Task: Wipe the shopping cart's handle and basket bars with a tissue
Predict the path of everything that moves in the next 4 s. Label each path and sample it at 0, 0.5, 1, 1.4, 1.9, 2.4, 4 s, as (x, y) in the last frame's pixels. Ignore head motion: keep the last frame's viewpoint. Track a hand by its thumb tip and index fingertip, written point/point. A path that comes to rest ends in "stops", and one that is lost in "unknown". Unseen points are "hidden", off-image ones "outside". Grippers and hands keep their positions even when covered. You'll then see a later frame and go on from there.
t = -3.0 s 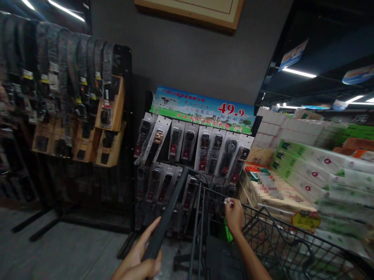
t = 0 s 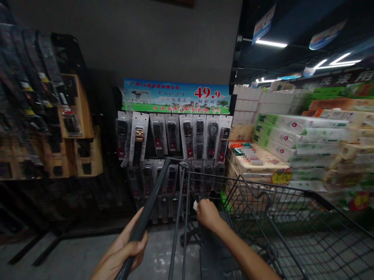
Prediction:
white crumpled tissue: (196, 206) (293, 214) (266, 232) (216, 237) (179, 244) (210, 244) (192, 213)
right hand: (203, 209)/(198, 211) (292, 227)/(287, 217) (269, 241)/(258, 232) (213, 249)/(209, 242) (180, 258)/(177, 254) (214, 252)/(208, 234) (197, 224)/(188, 225)

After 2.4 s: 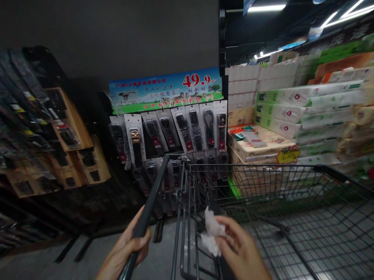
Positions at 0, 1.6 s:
white crumpled tissue: (212, 232) (191, 205)
right hand: (217, 240)/(210, 223) (197, 215)/(189, 217)

